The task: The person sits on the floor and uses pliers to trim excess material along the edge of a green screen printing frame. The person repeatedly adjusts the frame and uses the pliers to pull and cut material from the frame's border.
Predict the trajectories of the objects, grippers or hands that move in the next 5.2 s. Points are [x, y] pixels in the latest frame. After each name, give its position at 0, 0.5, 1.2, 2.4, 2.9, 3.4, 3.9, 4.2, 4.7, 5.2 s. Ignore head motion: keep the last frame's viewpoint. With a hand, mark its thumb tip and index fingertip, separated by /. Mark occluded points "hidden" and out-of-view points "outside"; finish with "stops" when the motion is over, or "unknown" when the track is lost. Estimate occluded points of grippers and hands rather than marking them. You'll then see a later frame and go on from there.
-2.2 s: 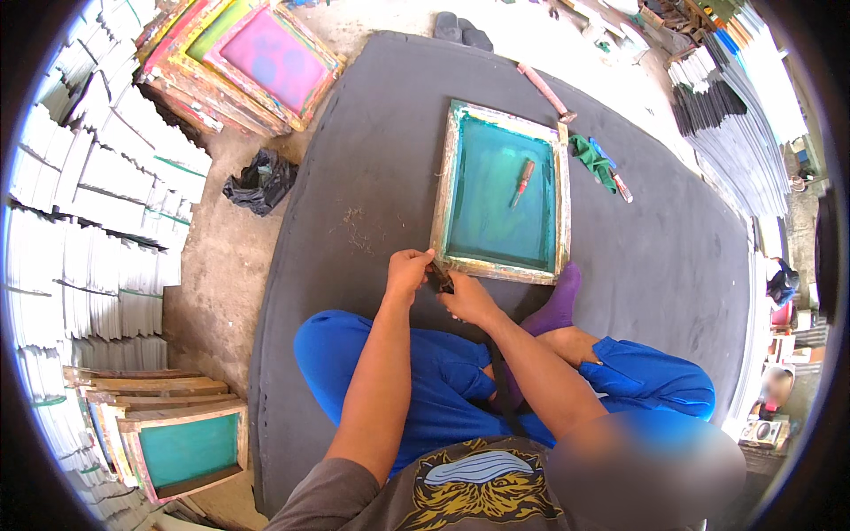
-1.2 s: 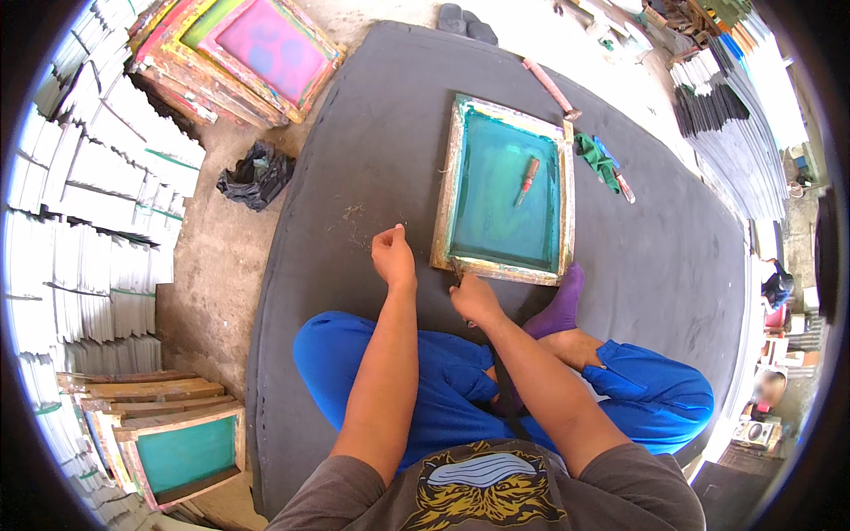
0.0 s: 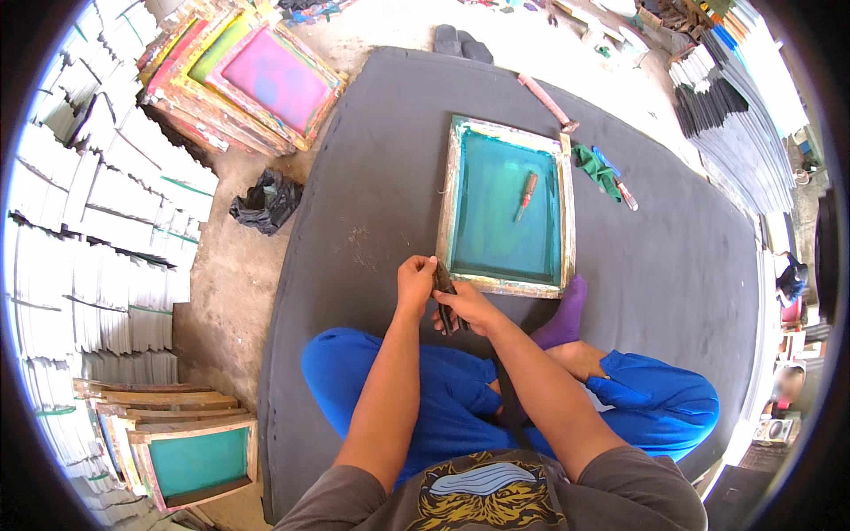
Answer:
dark-handled pliers: [445, 292] [455, 308] [457, 298] [436, 295] [406, 281] [506, 284] [502, 254] [511, 260] stops
left hand: [433, 255]/[434, 264] [392, 249]/[386, 246] [421, 255]/[420, 255] [428, 266]/[426, 276] [366, 249]/[365, 259] [412, 308]/[399, 303] [408, 300]/[404, 301] [385, 268]/[377, 269] [375, 257]/[363, 256] [373, 251]/[362, 246]
right hand: [436, 295]/[435, 297] [446, 301]/[441, 309] [447, 306]/[446, 310] [432, 309]/[437, 301] [401, 283]/[407, 290] [497, 289]/[508, 280] [502, 255]/[514, 244] [427, 336]/[427, 303] [380, 293]/[404, 264] [378, 275]/[407, 246]

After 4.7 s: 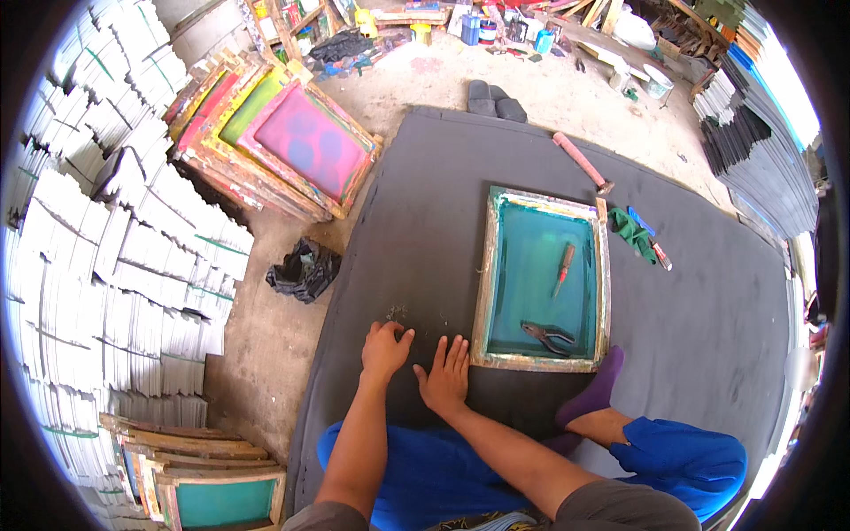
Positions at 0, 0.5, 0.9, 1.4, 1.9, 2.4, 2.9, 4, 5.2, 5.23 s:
left hand: [411, 333]/[398, 329] [409, 327]/[398, 320] [383, 330]/[379, 316] [387, 336]/[383, 316] [388, 341]/[383, 315] [381, 342]/[378, 315] [384, 342]/[382, 315] [458, 371]/[454, 357] [537, 380]/[539, 362] [543, 378]/[545, 363]
right hand: [415, 366]/[440, 338] [413, 348]/[442, 320] [398, 364]/[413, 329] [399, 371]/[410, 333] [399, 348]/[419, 313] [390, 320]/[397, 291] [406, 352]/[422, 321] [536, 355]/[543, 344] [592, 357]/[593, 352] [592, 359]/[594, 353]

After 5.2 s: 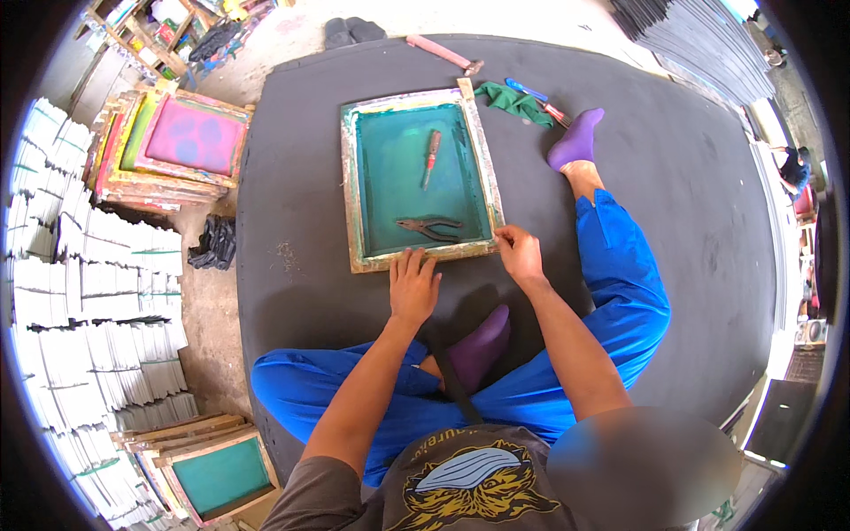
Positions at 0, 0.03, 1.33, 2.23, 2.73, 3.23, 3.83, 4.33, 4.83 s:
thin strip of scrap mesh: hidden hidden hidden [489, 242] [493, 220] [540, 165] [508, 238] [500, 241] [493, 240]
left hand: [438, 276]/[433, 257] [444, 273]/[439, 257] [482, 258]/[480, 245] [486, 246]/[484, 241] [487, 248]/[482, 240] [485, 248]/[483, 243] [491, 243]/[482, 240] [485, 238]/[477, 236] [479, 239]/[474, 236]
right hand: [497, 239]/[497, 234] [498, 241]/[499, 234] [497, 230]/[498, 231] [495, 235]/[494, 230] [501, 205]/[503, 207] [551, 153]/[549, 155] [515, 231]/[514, 227] [507, 236]/[506, 233] [498, 239]/[498, 233]

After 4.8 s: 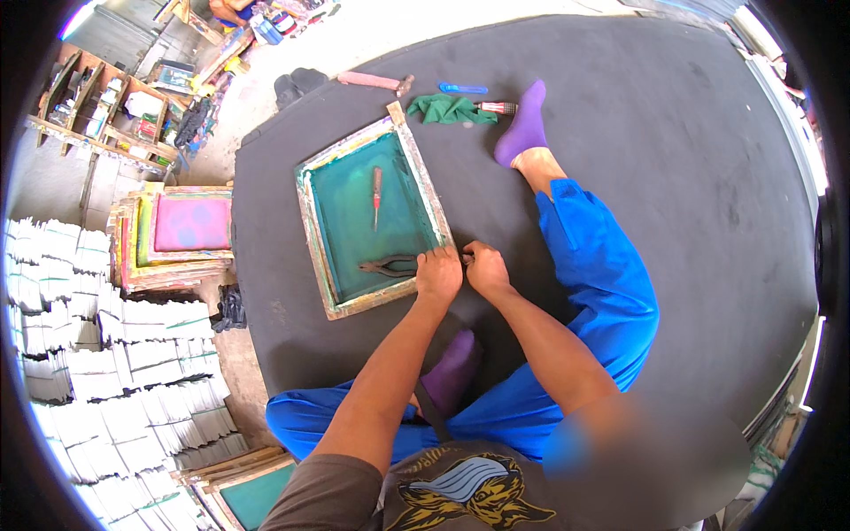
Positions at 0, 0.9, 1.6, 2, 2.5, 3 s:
thin strip of scrap mesh: [465, 258] [438, 271] [285, 303] [226, 303] [232, 309] hidden
left hand: [450, 260]/[445, 258] [405, 282]/[407, 294] [273, 297]/[289, 301] [230, 319]/[241, 314] [233, 320]/[245, 312] [291, 293]/[296, 289]
right hand: [469, 256]/[469, 249] [441, 269]/[440, 260] [281, 297]/[282, 297] [223, 299]/[223, 298] [232, 309]/[230, 306] [301, 274]/[301, 258]

